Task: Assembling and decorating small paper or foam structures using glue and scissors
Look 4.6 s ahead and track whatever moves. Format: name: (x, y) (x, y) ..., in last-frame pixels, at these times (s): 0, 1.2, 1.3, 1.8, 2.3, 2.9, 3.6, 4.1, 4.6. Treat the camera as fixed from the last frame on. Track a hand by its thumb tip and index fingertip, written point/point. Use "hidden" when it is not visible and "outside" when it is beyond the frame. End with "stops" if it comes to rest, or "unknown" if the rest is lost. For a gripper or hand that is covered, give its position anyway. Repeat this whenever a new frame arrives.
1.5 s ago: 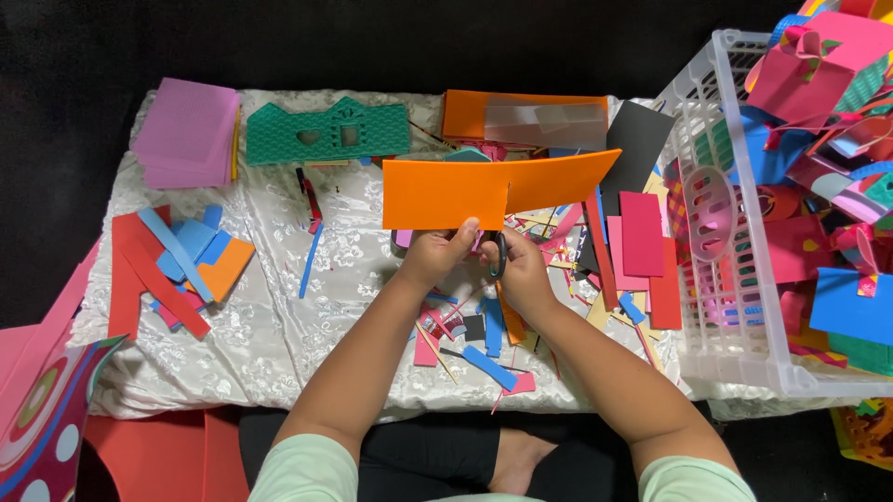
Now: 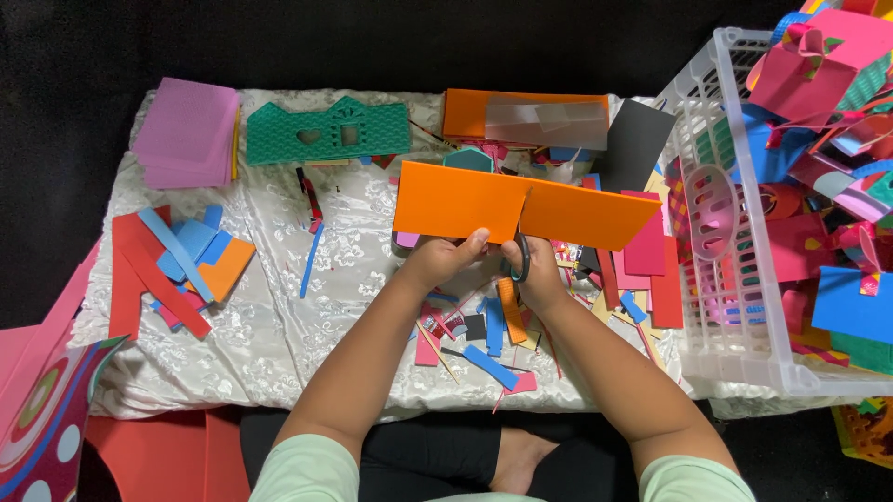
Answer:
orange foam sheet: (458, 204) (458, 206) (458, 205) (456, 193) (463, 203) (459, 211) (458, 205) (409, 194) (337, 160)
black-handled scissors: (519, 243) (522, 244) (522, 243) (516, 242) (525, 244) (522, 242) (516, 242) (525, 228) (516, 263)
left hand: (483, 246)/(486, 223) (481, 250)/(483, 221) (480, 250)/(485, 224) (471, 227)/(467, 252) (482, 247)/(488, 225) (483, 254)/(485, 224) (478, 248)/(482, 222) (459, 217)/(452, 214) (374, 163)/(398, 181)
right hand: (497, 236)/(509, 263) (496, 242)/(510, 262) (498, 242)/(514, 256) (496, 244)/(507, 253) (508, 247)/(506, 246) (507, 240)/(504, 257) (504, 242)/(505, 261) (510, 246)/(501, 226) (534, 278)/(529, 251)

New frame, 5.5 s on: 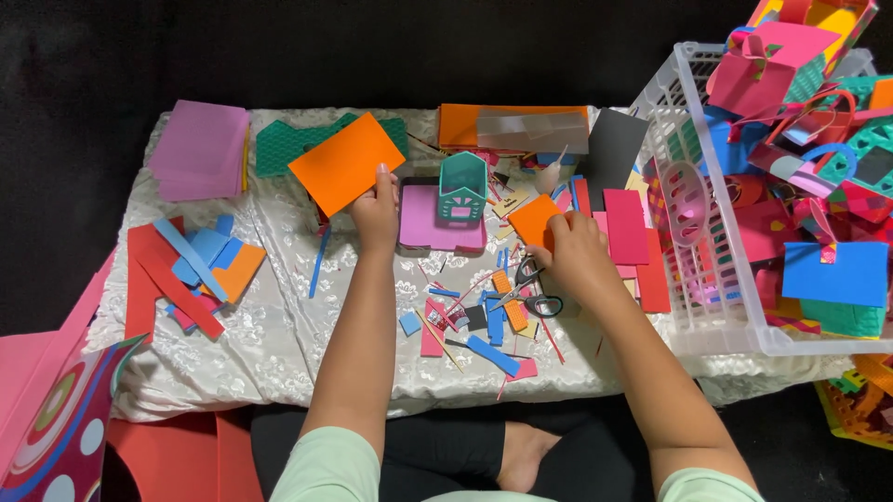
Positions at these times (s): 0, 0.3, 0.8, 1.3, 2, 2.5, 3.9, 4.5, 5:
orange foam sheet: (346, 165) (346, 164) (351, 162) (351, 164) (352, 164) (352, 163) (368, 170) (431, 212) (480, 209)
orange foam piece: (540, 223) (540, 223) (540, 223) (540, 223) (547, 217) (520, 110) (529, 108) stops
black-handled scissors: (522, 291) (522, 291) (522, 291) (522, 291) (522, 291) (522, 291) (519, 291) (551, 247) (562, 204)
left hand: (379, 165)/(397, 185) (378, 164)/(397, 182) (383, 164)/(401, 183) (383, 166)/(400, 185) (384, 168)/(399, 187) (384, 167)/(401, 185) (403, 177)/(415, 193) (470, 225)/(458, 235) (506, 230)/(485, 245)
right hand: (531, 249)/(552, 229) (594, 183)/(587, 181) (586, 163)/(563, 162) (547, 246)/(541, 228) (560, 228)/(560, 209) (544, 136)/(547, 106) (543, 301)/(531, 263) (560, 261)/(552, 236) (529, 209)/(555, 195)

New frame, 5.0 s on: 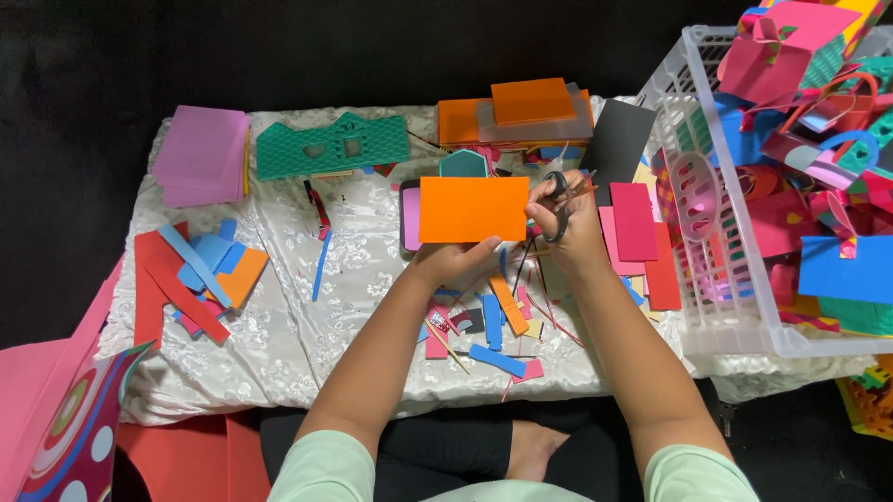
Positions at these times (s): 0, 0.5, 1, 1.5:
orange foam sheet: (474, 209) (502, 197) stops
black-handled scissors: (564, 199) (590, 191) (578, 205) (540, 211)
left hand: (502, 231)/(481, 245) (445, 203)/(456, 215) (477, 220)/(477, 223) (486, 227)/(486, 194)
right hand: (528, 206)/(556, 190) (553, 188)/(581, 180) (536, 215)/(561, 196) (509, 222)/(526, 201)

